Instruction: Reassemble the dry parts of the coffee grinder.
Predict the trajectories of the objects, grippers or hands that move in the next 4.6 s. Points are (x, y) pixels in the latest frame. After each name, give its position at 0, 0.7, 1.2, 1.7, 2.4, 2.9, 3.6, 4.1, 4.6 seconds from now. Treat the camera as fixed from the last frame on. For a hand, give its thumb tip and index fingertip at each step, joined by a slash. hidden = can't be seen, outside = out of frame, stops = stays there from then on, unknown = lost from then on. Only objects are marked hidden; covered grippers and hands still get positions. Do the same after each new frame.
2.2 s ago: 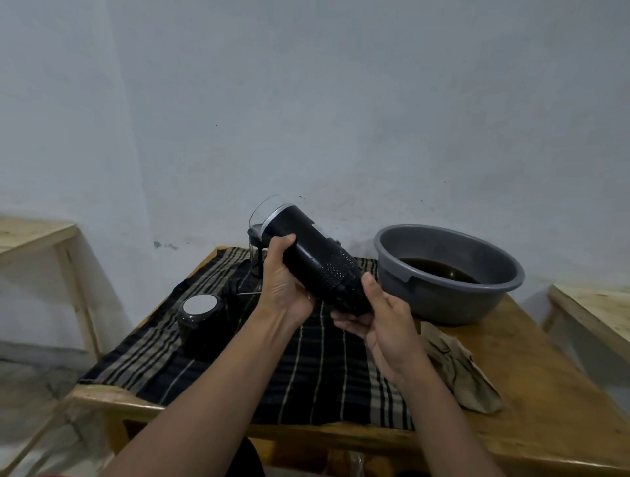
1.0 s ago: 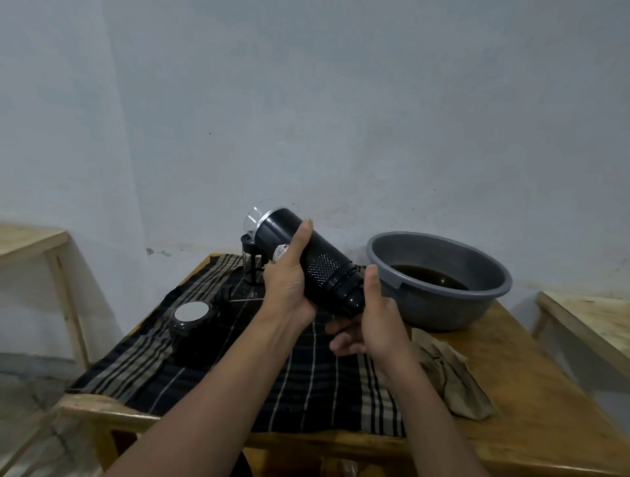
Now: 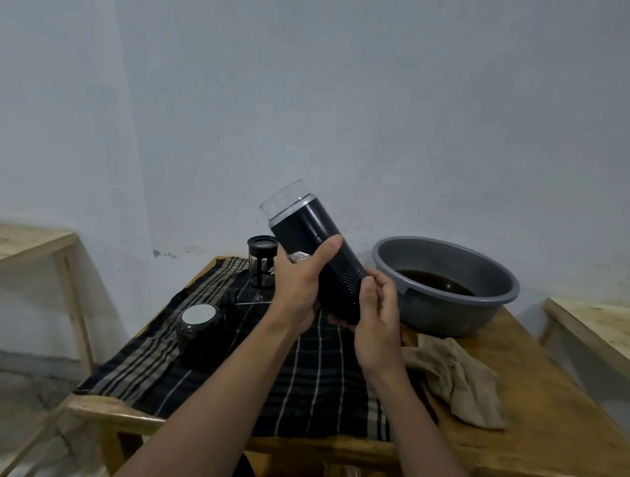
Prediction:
black coffee grinder body with clear hopper: (317, 248) (339, 262) (201, 229) (113, 251) (255, 236) (285, 227) (359, 254) (354, 258) (356, 259)
dark grinder grounds cup: (202, 334) (202, 334) (202, 334) (227, 308) (302, 305) (324, 302) (358, 303) (350, 313) (347, 317)
beige wiping cloth: (457, 380) (457, 380) (457, 380) (457, 380) (457, 380) (457, 380) (457, 380) (457, 380) (428, 341)
left hand: (346, 241)/(323, 233) (358, 257)/(351, 241) (220, 207)/(220, 214) (125, 219)/(132, 233) (271, 216)/(283, 231) (311, 226)/(299, 225) (379, 274)/(356, 245) (376, 280)/(350, 256) (324, 302)/(320, 290)
right hand: (366, 276)/(359, 269) (346, 294)/(326, 295) (264, 263)/(250, 272) (220, 313)/(238, 283) (318, 292)/(291, 293) (298, 312)/(308, 295) (348, 315)/(355, 291) (390, 325)/(404, 323) (434, 352)/(426, 342)

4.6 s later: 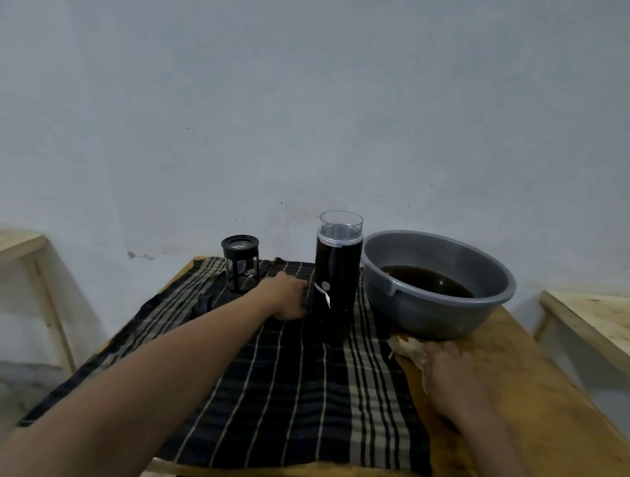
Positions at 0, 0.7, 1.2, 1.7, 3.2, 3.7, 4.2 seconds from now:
round dark grinder lid: hidden (272, 273) (285, 344) hidden (283, 305) (276, 310) (276, 325)
beige wiping cloth: (417, 354) (394, 326) (275, 353) (284, 376) (275, 277) (255, 285) (374, 339)
left hand: (306, 308)/(303, 293) (268, 253)/(272, 277) (276, 300)/(296, 324) (276, 295)/(282, 321) (273, 291)/(303, 293) (264, 293)/(294, 296) (245, 289)/(290, 312)
right hand: (426, 361)/(417, 348) (407, 314)/(397, 316) (286, 330)/(278, 325) (285, 315)/(275, 321) (294, 275)/(295, 276) (279, 284)/(275, 281) (383, 339)/(379, 343)

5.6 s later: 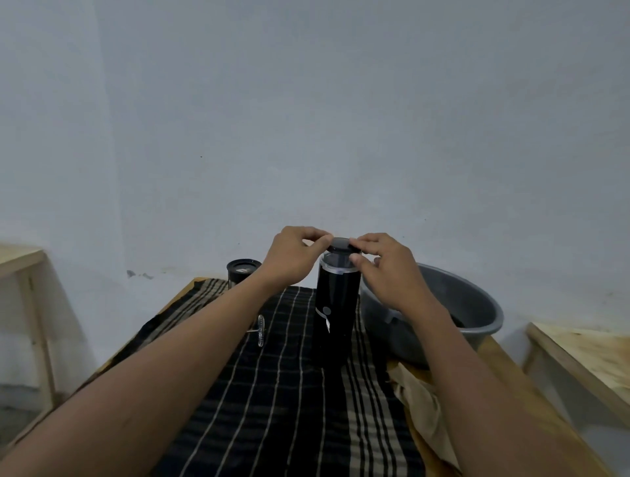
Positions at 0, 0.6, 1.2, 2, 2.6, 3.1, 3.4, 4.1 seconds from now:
black coffee grinder body with clear hopper: (338, 290) (336, 286) (305, 241) (276, 243) (280, 254) stops
dark grinder grounds cup: (333, 344) (333, 339) (301, 289) (278, 292) hidden hidden hidden (273, 304)
round dark grinder lid: (342, 244) (342, 244) (313, 206) (285, 215) stops
beige wiping cloth: (421, 408) (421, 408) (421, 408) (421, 408) (421, 408) (421, 408) (421, 408) (436, 440)
glass French press beaker with black frame: (243, 274) (243, 274) (243, 274) (243, 274) (242, 285) (280, 274) (330, 344) (322, 343)
left hand: (333, 234)/(334, 239) (333, 252)/(331, 237) (304, 235)/(293, 229) (284, 236)/(264, 241) (259, 282)/(237, 258) (290, 254)/(273, 232) (334, 321)/(313, 324) (339, 367)/(309, 331)
right hand: (352, 253)/(347, 237) (337, 292)/(358, 239) (305, 256)/(320, 230) (284, 260)/(295, 233) (258, 297)/(257, 285) (296, 285)/(305, 259) (335, 370)/(343, 312) (378, 373)/(387, 345)

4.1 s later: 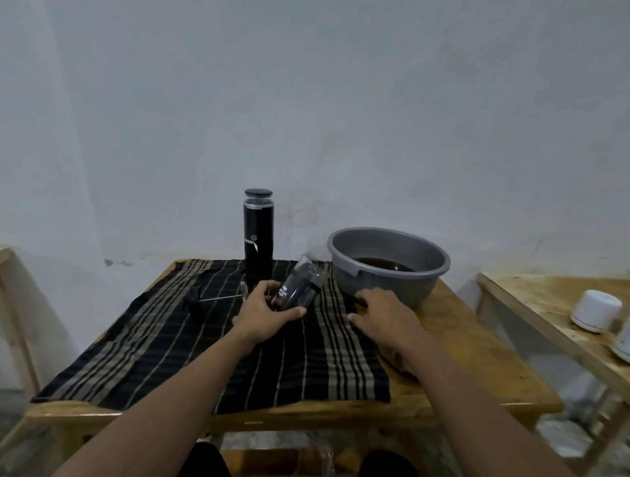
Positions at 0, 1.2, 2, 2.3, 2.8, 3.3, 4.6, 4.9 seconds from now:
beige wiping cloth: (396, 358) (296, 217) (316, 244) (317, 218) (304, 245) (327, 231) (307, 225) (307, 225)
glass French press beaker with black frame: (297, 287) (276, 246) (281, 253) (295, 255) (282, 250) (287, 246) (292, 238) (271, 227)
left hand: (314, 309)/(287, 286) (277, 231)/(293, 241) (283, 231)/(296, 248) (291, 232)/(307, 246) (277, 224)/(304, 242) (286, 215)/(302, 246) (310, 241)/(301, 220) (287, 216)/(286, 221)
right hand: (347, 312)/(354, 291) (292, 244)/(298, 214) (314, 231)/(314, 252) (328, 212)/(320, 206) (295, 236)/(292, 208) (326, 228)/(313, 231) (327, 205)/(294, 216) (298, 240)/(301, 219)

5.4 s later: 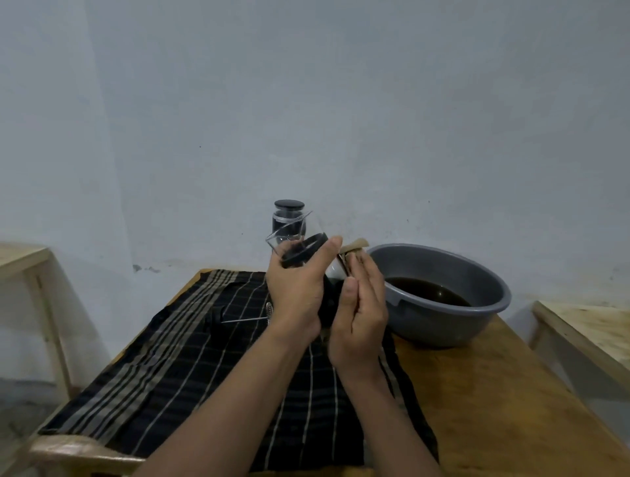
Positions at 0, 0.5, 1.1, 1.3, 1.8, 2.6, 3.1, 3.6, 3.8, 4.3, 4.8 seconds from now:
beige wiping cloth: (351, 253) (347, 324) (349, 344) (354, 348) (406, 227) (363, 307) (357, 274) (355, 294) (350, 278) (358, 257) (330, 292)
glass French press beaker with black frame: (309, 266) (331, 250) (330, 267) (331, 267) (336, 278) (334, 291) (360, 274) (354, 280) (353, 268) (354, 255) (311, 260)
left hand: (345, 246)/(317, 237) (345, 233)/(323, 228) (362, 271)/(330, 242) (365, 275)/(322, 237) (356, 301)/(334, 250) (334, 317)/(330, 264) (351, 300)/(316, 217) (347, 236)/(342, 235) (338, 222)/(341, 225) (319, 209)/(335, 226) (318, 227)/(306, 232)
right hand: (352, 279)/(346, 257) (388, 263)/(384, 246) (384, 257)/(339, 277) (363, 278)/(339, 291) (396, 223)/(428, 202) (348, 336)/(337, 296) (327, 352)/(347, 260) (330, 350)/(321, 280) (314, 356)/(322, 273) (360, 314)/(340, 260) (341, 345)/(315, 293)

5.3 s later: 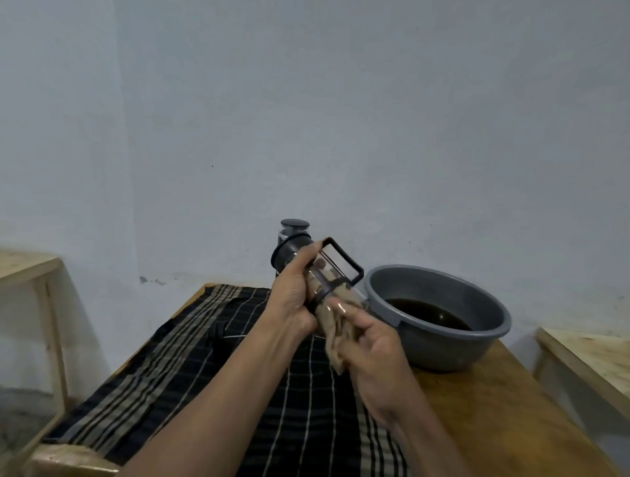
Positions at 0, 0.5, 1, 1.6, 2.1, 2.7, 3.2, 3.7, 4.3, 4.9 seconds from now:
beige wiping cloth: (335, 317) (333, 308) (343, 268) (359, 318) (338, 296) (378, 303) (354, 279) (354, 280) (356, 298) (357, 329)
glass French press beaker with black frame: (318, 277) (313, 276) (306, 277) (310, 303) (313, 305) (330, 310) (338, 317) (336, 331) (322, 327) (312, 353)
left hand: (332, 243)/(330, 257) (318, 243)/(325, 255) (314, 248)/(312, 253) (301, 259)/(313, 275) (322, 285)/(304, 270) (352, 286)/(332, 274) (358, 331)/(342, 278) (355, 338)/(343, 300) (297, 285)/(334, 306) (306, 299)/(321, 331)
right hand: (326, 344)/(318, 302) (329, 325)/(322, 292) (349, 283)/(347, 261) (367, 297)/(343, 312) (344, 311)/(336, 293) (383, 288)/(359, 306) (353, 283)/(352, 283) (359, 284)/(362, 300) (363, 290)/(354, 291) (363, 327)/(361, 329)

